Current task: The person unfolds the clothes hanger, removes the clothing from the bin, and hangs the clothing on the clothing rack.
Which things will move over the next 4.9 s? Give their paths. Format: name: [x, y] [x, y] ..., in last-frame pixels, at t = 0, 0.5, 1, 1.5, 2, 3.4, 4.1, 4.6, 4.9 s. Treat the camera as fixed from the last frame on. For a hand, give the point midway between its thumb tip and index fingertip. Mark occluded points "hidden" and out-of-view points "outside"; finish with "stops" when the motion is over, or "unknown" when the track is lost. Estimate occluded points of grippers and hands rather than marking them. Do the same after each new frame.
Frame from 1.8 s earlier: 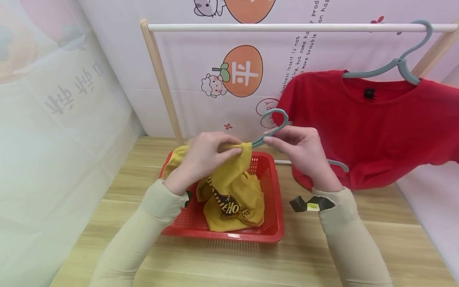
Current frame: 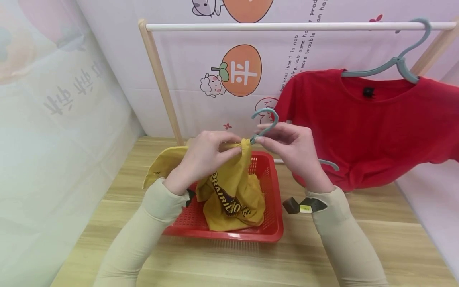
yellow printed T-shirt: [229, 194] [231, 188] [231, 188] [231, 189] [232, 188] [233, 183] stops
teal folding clothes hanger: [257, 136] [246, 124] [249, 125] [244, 123] [233, 121] [216, 134] [219, 127] [227, 124] [221, 123]
left hand: [246, 146] [235, 135] [238, 137] [233, 136] [225, 133] [207, 145] [208, 139] [217, 137] [212, 135]
right hand: [265, 133] [267, 151] [248, 156] [248, 174] [266, 158] [306, 150] [301, 135] [279, 126] [273, 129]

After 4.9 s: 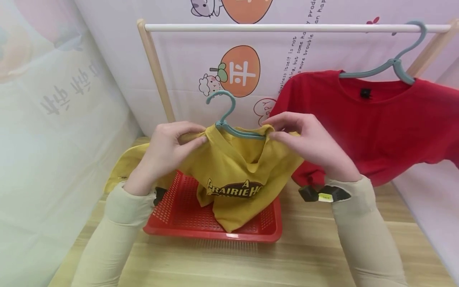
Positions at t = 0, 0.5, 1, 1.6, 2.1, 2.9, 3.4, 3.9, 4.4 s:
teal folding clothes hanger: [220, 124] [217, 121] [230, 124] [230, 120] [249, 111] [267, 105] [262, 109] [250, 113] [242, 107]
left hand: [211, 136] [209, 135] [219, 136] [217, 135] [192, 128] [162, 116] [185, 122] [203, 132] [195, 130]
right hand: [272, 130] [279, 138] [263, 135] [263, 139] [278, 132] [292, 128] [288, 131] [282, 132] [294, 132]

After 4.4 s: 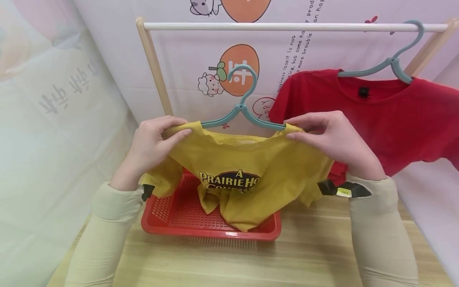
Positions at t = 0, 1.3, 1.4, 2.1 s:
yellow printed T-shirt: [232, 177] [269, 147] stops
teal folding clothes hanger: [241, 106] [313, 52] [315, 50] [319, 44]
left hand: [194, 129] [198, 143] [197, 143] [188, 139]
right hand: [293, 130] [368, 99] [369, 98] [376, 91]

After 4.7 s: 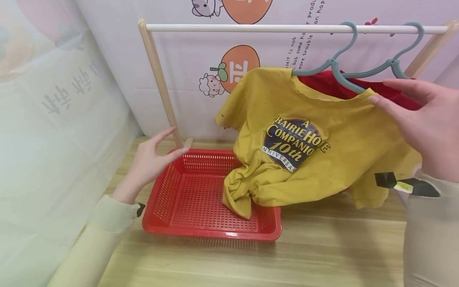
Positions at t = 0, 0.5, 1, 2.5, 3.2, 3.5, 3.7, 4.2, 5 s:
yellow printed T-shirt: [296, 139] [296, 139] [296, 139] [298, 135] [308, 130] [317, 126] [320, 125] [321, 128] [314, 138]
left hand: [185, 139] [174, 181] [172, 197] [174, 203] [174, 202] unknown
right hand: [385, 89] [328, 121] [269, 172] [272, 169] [298, 144] [312, 135] [320, 132] [322, 141] [287, 178]

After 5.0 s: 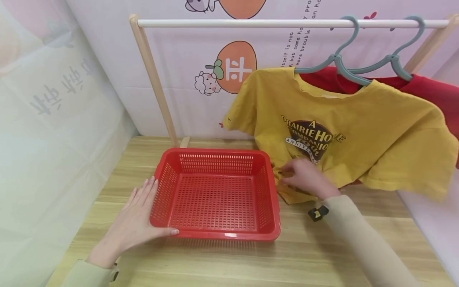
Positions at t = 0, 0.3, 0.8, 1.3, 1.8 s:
right hand: [285, 177] [282, 180] [279, 151] [299, 198] [288, 183]

